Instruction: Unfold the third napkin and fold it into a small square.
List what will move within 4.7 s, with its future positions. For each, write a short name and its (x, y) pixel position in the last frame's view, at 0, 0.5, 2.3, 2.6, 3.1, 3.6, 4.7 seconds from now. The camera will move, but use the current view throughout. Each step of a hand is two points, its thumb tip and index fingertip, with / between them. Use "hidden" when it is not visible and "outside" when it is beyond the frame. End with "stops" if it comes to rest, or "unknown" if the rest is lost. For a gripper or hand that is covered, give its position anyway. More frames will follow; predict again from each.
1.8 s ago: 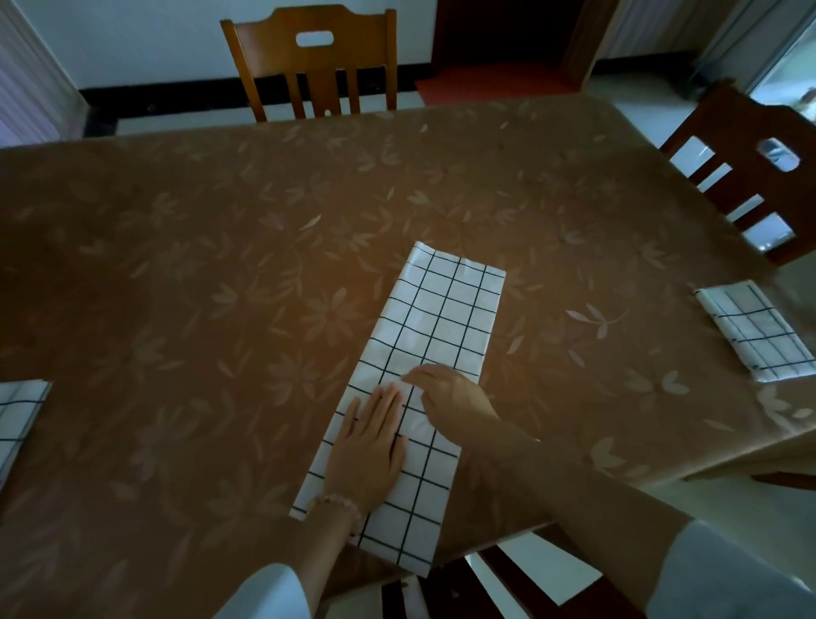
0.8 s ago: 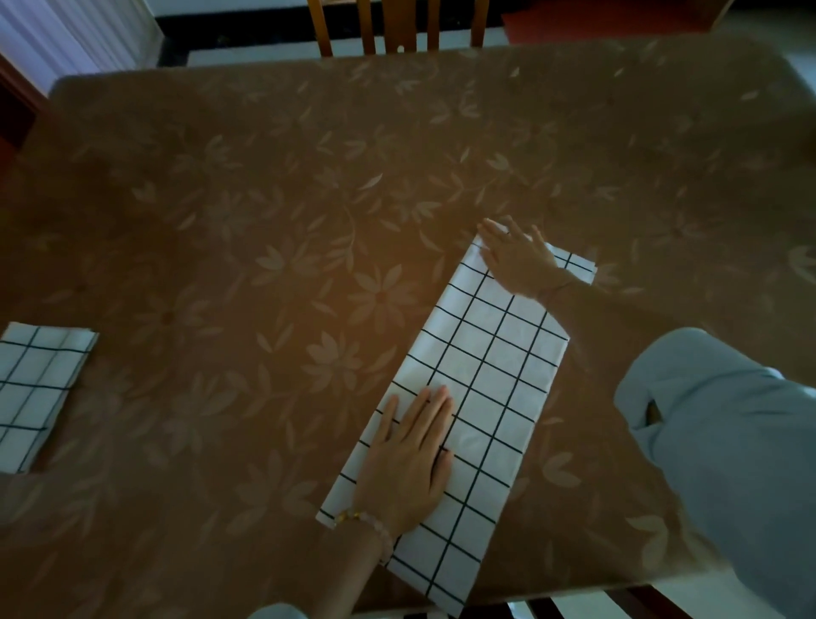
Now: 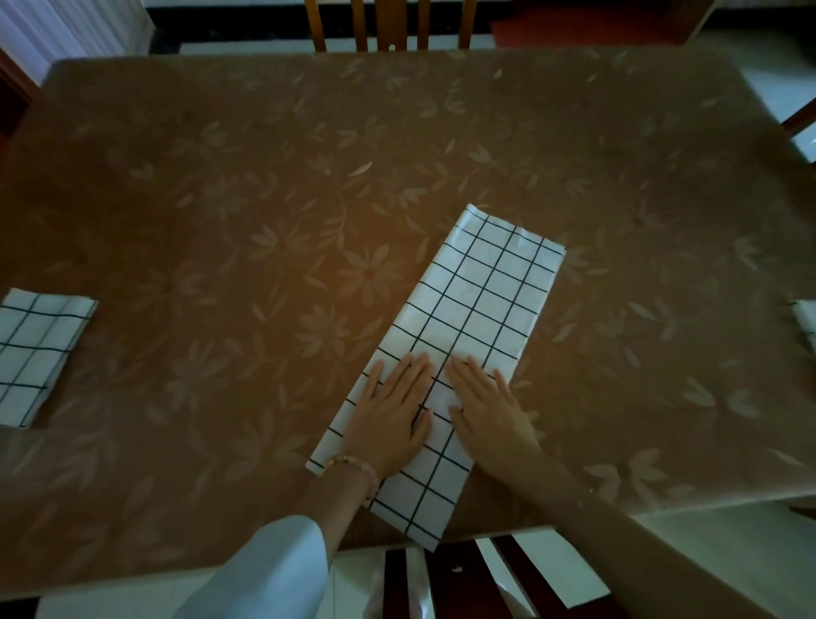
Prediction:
white black-checked napkin: (446, 357) (459, 357) (475, 366) (497, 349) (511, 318) (506, 288) (522, 287)
left hand: (425, 408)/(426, 366) (396, 394)/(404, 366) (356, 430)/(391, 389) (419, 423)/(425, 371) (457, 294)/(450, 313) (456, 248)/(450, 272) (480, 270)/(476, 273)
right hand: (451, 403)/(452, 370) (460, 457)/(449, 402) (504, 462)/(495, 462) (538, 417)/(546, 431) (566, 302)/(569, 302) (552, 246)/(562, 279) (572, 245)/(588, 270)

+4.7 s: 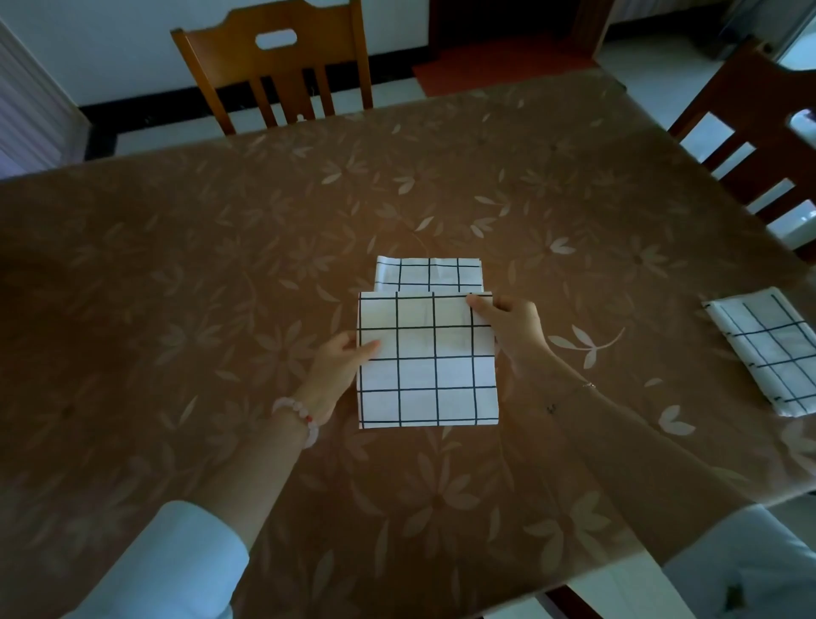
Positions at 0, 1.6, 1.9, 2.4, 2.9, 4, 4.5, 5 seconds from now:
white black-checked napkin: (427, 347) (437, 389) (447, 367) (431, 348) (429, 364) stops
left hand: (381, 338)/(381, 339) (369, 421)/(378, 386) (384, 438)/(399, 394) (391, 475)/(399, 453) (356, 459)/(372, 437) (357, 380)/(359, 365) (382, 383)/(360, 354) (410, 423)/(359, 348)
right hand: (467, 297)/(488, 319) (480, 389)/(481, 391) (513, 363)/(508, 361) (448, 317)/(437, 307) (452, 338)/(449, 326) (441, 328)/(461, 311) (444, 326)/(469, 312) (423, 407)/(420, 381)

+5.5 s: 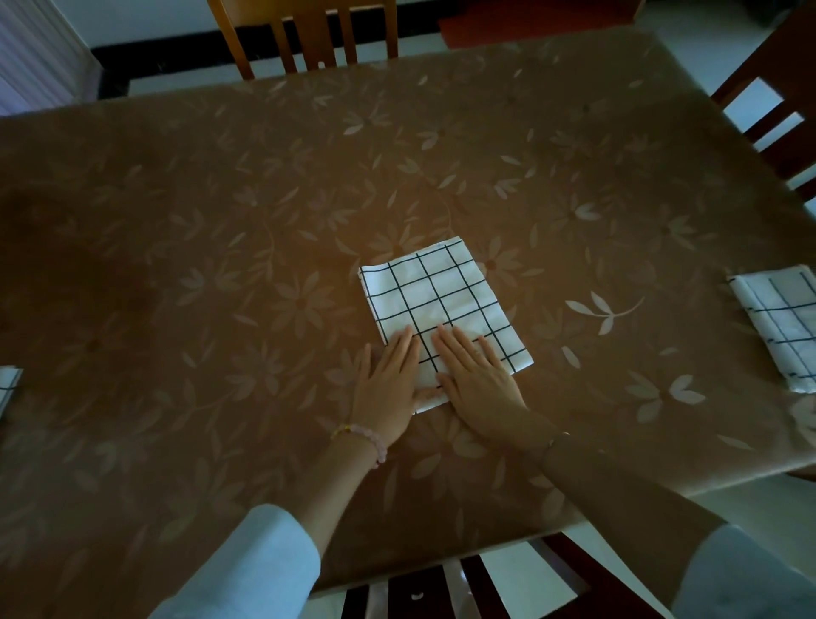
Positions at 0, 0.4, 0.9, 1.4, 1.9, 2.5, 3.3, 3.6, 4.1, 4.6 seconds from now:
white black-checked napkin: (441, 319) (437, 319) (438, 319) (434, 336) (410, 405) (411, 420) (430, 355) (428, 390) (412, 407) (419, 386)
left hand: (438, 384)/(418, 329) (429, 408)/(413, 332) (417, 425)/(426, 400) (400, 423)/(407, 406) (369, 502)/(375, 459) (350, 425)/(348, 413) (346, 373)/(344, 377) (344, 347)/(343, 341) (359, 411)/(355, 415) (348, 397)/(352, 381)
right hand: (443, 370)/(443, 339) (487, 373)/(492, 326) (489, 373)/(491, 326) (473, 414)/(457, 359) (478, 451)/(454, 441) (462, 414)/(456, 403) (494, 366)/(491, 355) (480, 331)/(477, 331) (454, 388)/(453, 370) (480, 375)/(472, 374)

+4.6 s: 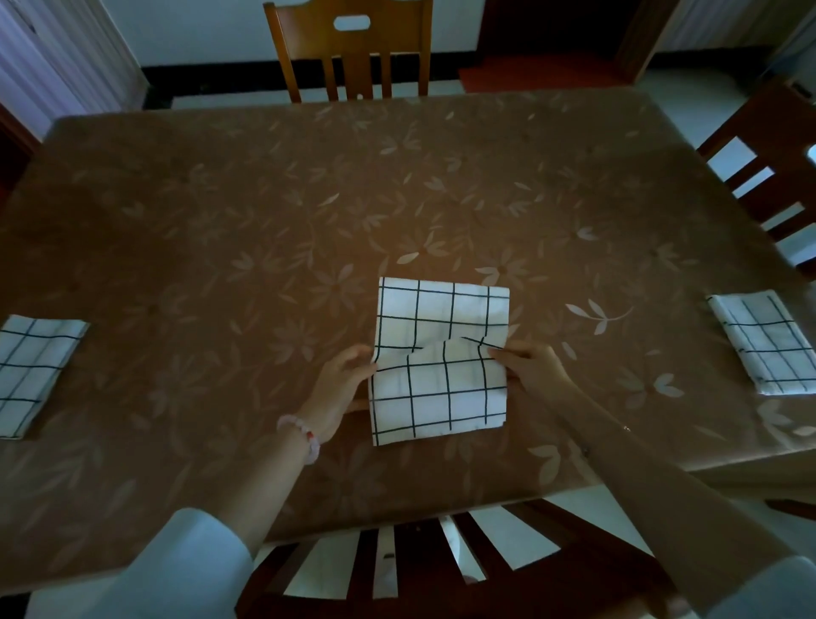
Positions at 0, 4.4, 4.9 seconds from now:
white black-checked napkin: (440, 359) (435, 381) (427, 413)
left hand: (379, 362)/(382, 350) (416, 415)/(413, 368) (353, 415)/(363, 402)
right hand: (492, 353)/(485, 352) (448, 309)/(449, 305) (449, 373)/(437, 369)

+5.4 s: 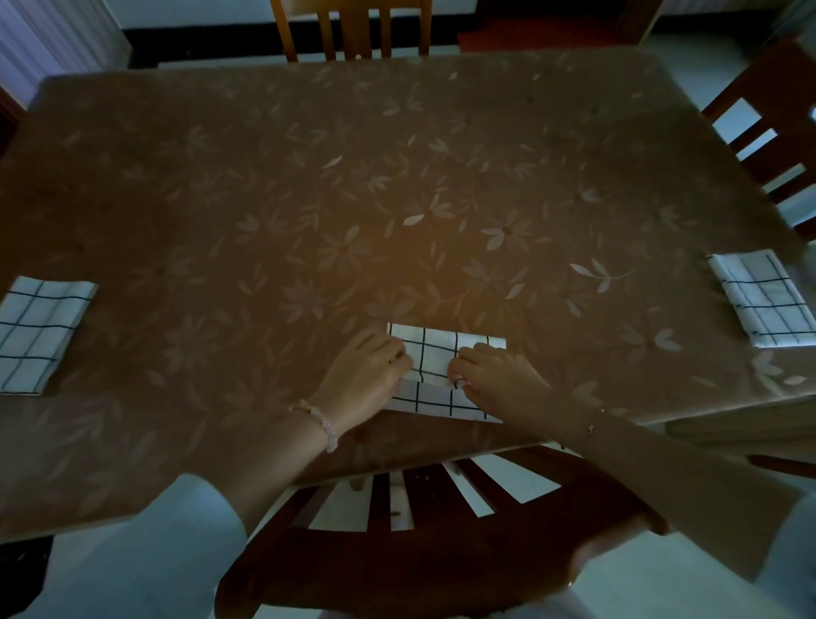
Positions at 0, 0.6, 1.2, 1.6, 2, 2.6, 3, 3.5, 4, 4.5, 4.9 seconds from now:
white black-checked napkin: (440, 370) (444, 378) (444, 381) (442, 380) (441, 380) (443, 377) (444, 379) (442, 376) (442, 377) (441, 379) (447, 297)
left hand: (388, 377)/(400, 371) (380, 411)/(390, 405) (372, 413)/(389, 406) (403, 394)/(407, 390) (375, 333)/(380, 332) (384, 317)/(384, 311) (423, 398)/(430, 340) (421, 408)/(428, 338) (413, 367)/(417, 325) (418, 351)/(417, 343) (411, 306)/(400, 301)
right hand: (473, 398)/(458, 389) (461, 406)/(447, 399) (453, 382)/(441, 372) (454, 394)/(444, 368) (452, 394)/(442, 368) (454, 394)/(444, 370) (453, 395)/(444, 370) (440, 409)/(452, 340) (468, 415)/(481, 341) (462, 402)/(485, 325) (466, 321)/(455, 332)

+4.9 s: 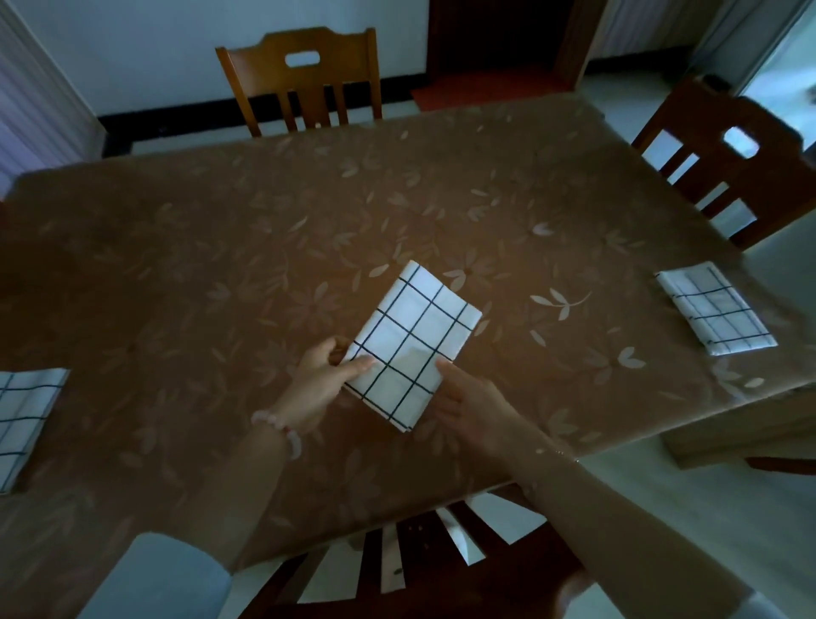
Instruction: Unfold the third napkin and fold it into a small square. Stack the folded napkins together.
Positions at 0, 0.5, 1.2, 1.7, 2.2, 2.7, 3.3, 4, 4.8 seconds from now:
white black-checked napkin: (411, 345) (442, 327) (692, 328) (794, 328) (792, 272) (784, 268) (782, 257) (786, 258) (770, 281)
white black-checked napkin: (715, 308) (715, 308) (715, 308) (715, 308) (715, 308) (738, 301) (763, 297) outside outside
left hand: (376, 358)/(366, 353) (408, 336)/(387, 316) (678, 334)/(659, 321) (791, 346)/(764, 324) (699, 327)/(707, 325) (718, 326)/(723, 337) (708, 326)/(694, 329) (811, 267)/(806, 259) (747, 284)/(766, 285)
right hand: (431, 366)/(424, 376) (469, 336)/(466, 356) (713, 352)/(701, 337) (802, 353)/(799, 344) (814, 291)/(813, 286) (804, 281)/(801, 275) (801, 269)/(806, 264) (792, 275)/(776, 273) (783, 279)/(796, 279)

